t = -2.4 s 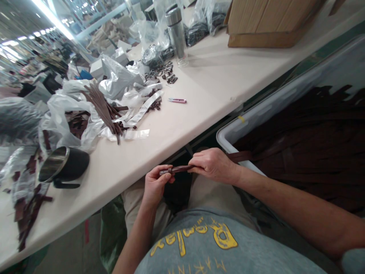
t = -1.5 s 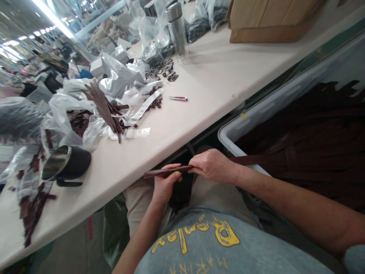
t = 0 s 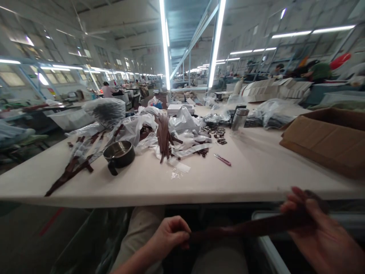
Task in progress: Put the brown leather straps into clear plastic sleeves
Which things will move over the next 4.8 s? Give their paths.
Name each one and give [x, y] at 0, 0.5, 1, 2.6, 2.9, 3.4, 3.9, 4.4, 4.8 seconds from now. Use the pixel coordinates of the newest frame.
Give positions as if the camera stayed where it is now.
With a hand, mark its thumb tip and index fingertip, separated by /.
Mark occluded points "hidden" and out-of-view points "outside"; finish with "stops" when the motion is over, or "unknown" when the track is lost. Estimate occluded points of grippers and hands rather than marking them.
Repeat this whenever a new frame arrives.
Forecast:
brown leather strap: [257, 227] [282, 209] [302, 195] [229, 198] [218, 209] [224, 216] [236, 197] [222, 206] [202, 242]
clear plastic sleeve: [195, 148] [195, 148] [195, 148] [223, 214] [207, 219] [223, 231] [223, 226] [193, 222] [172, 211]
left hand: [192, 235]/[189, 233] [178, 186]/[181, 179] [179, 203]/[182, 189] [213, 195]/[214, 199] [212, 185]/[214, 188] [218, 188]/[224, 190] [215, 237]/[215, 234] [188, 219]/[186, 224] [170, 206]/[171, 207]

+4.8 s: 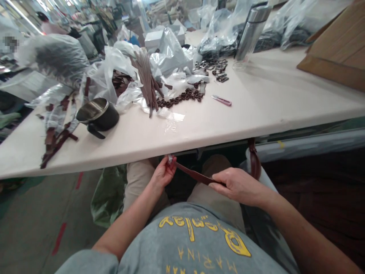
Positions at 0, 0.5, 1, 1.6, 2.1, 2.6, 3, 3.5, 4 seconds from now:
brown leather strap: [200, 177] [196, 177] [200, 171] [201, 170] [202, 169] [198, 174] [211, 168] [207, 169] [206, 171]
clear plastic sleeve: [171, 159] [172, 158] [173, 158] [173, 157] [176, 159] [182, 163] [175, 159] [178, 163] [189, 166]
left hand: [168, 155]/[169, 156] [170, 157]/[171, 156] [169, 157]/[172, 157] [172, 157]/[172, 158] [173, 157]/[175, 159] [189, 166]/[188, 168] [177, 158]/[176, 161] [180, 161]/[178, 164] [192, 166]/[190, 169]
right hand: [210, 185]/[222, 193] [208, 184]/[218, 191] [210, 177]/[220, 185] [211, 176]/[219, 184] [212, 175]/[219, 184] [203, 178]/[209, 187] [231, 176]/[226, 173] [224, 179]/[215, 171] [210, 176]/[204, 170]

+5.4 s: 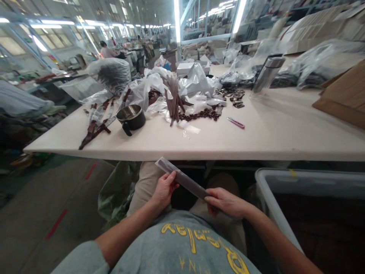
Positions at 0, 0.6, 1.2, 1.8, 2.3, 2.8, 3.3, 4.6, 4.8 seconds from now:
brown leather strap: [189, 184] [189, 175] [196, 173] [205, 182] [207, 183] [203, 182] [204, 177] [219, 169] [220, 168]
clear plastic sleeve: [182, 179] [188, 173] [204, 179] hidden hidden hidden hidden hidden hidden
left hand: [176, 172]/[177, 173] [181, 165]/[183, 164] [174, 159]/[175, 160] [200, 178]/[198, 180] [198, 179]/[197, 179] [200, 184]/[203, 180] [197, 170]/[200, 167] [186, 113]/[185, 116] [186, 135]/[186, 137]
right hand: [202, 199]/[206, 205] [199, 187]/[204, 198] [214, 187]/[217, 196] [203, 184]/[201, 179] [206, 183]/[203, 182] [209, 183]/[207, 186] [213, 181]/[212, 184] [223, 172]/[221, 174] [224, 171]/[221, 172]

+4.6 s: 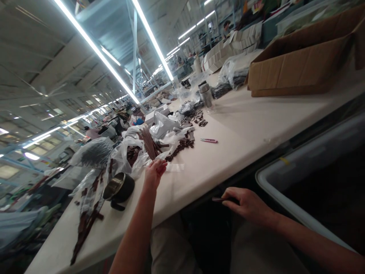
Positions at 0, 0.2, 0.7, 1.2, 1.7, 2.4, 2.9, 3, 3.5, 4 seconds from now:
brown leather strap: [220, 199] [219, 199] [217, 199] [219, 199] [218, 201] [211, 205] [219, 209] [215, 208] [216, 212] [212, 212]
clear plastic sleeve: hidden hidden [187, 169] [197, 177] stops
small brown leather loop: hidden hidden hidden hidden [190, 144] [197, 197] [215, 206] [214, 208] [210, 212] [201, 209]
left hand: [161, 159]/[162, 162] [171, 180]/[172, 182] [194, 178]/[193, 179] [177, 145]/[183, 151] [193, 147]/[192, 146] [195, 198]/[192, 191] [214, 212]/[208, 203] [214, 213]/[203, 195] [206, 211]/[206, 206] [197, 207]/[196, 204]
right hand: [224, 201]/[225, 203] [223, 201]/[223, 203] [222, 202]/[224, 204] [225, 201]/[224, 203] [225, 203]/[224, 205] [218, 209]/[218, 210] [218, 211]/[218, 212] [218, 212]/[217, 212] [215, 217]/[213, 213] [214, 217]/[215, 214]

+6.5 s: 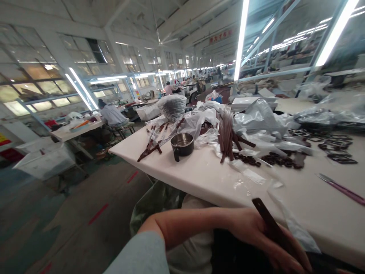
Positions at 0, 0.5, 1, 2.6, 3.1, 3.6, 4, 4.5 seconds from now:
brown leather strap: [277, 232] [155, 105] [150, 146] stops
clear plastic sleeve: [288, 217] [288, 217] [288, 217] [293, 245] [287, 242] [285, 237] [284, 232] [309, 249]
left hand: [304, 267]/[309, 270] [146, 118]/[150, 117] unknown

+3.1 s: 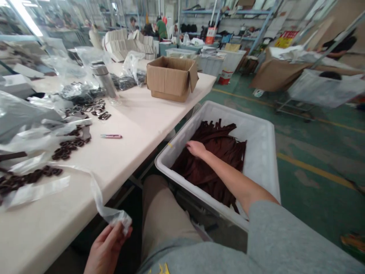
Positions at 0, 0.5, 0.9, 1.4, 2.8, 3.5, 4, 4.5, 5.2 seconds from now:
brown leather strap: hidden [199, 162] [193, 149] [149, 193] [148, 209] [149, 214] [141, 226] [148, 229] [145, 230]
clear plastic sleeve: [104, 207] [98, 207] [93, 207] [93, 211] [94, 211] [99, 210] [84, 218] [106, 235] [111, 244]
right hand: [183, 146]/[183, 146] [190, 159]/[191, 158] [202, 149]/[203, 152] [178, 188]/[182, 190] [157, 216]/[168, 219] [156, 220]/[169, 224] [153, 234]/[163, 239] [157, 235]/[159, 235] [150, 232]/[148, 227]

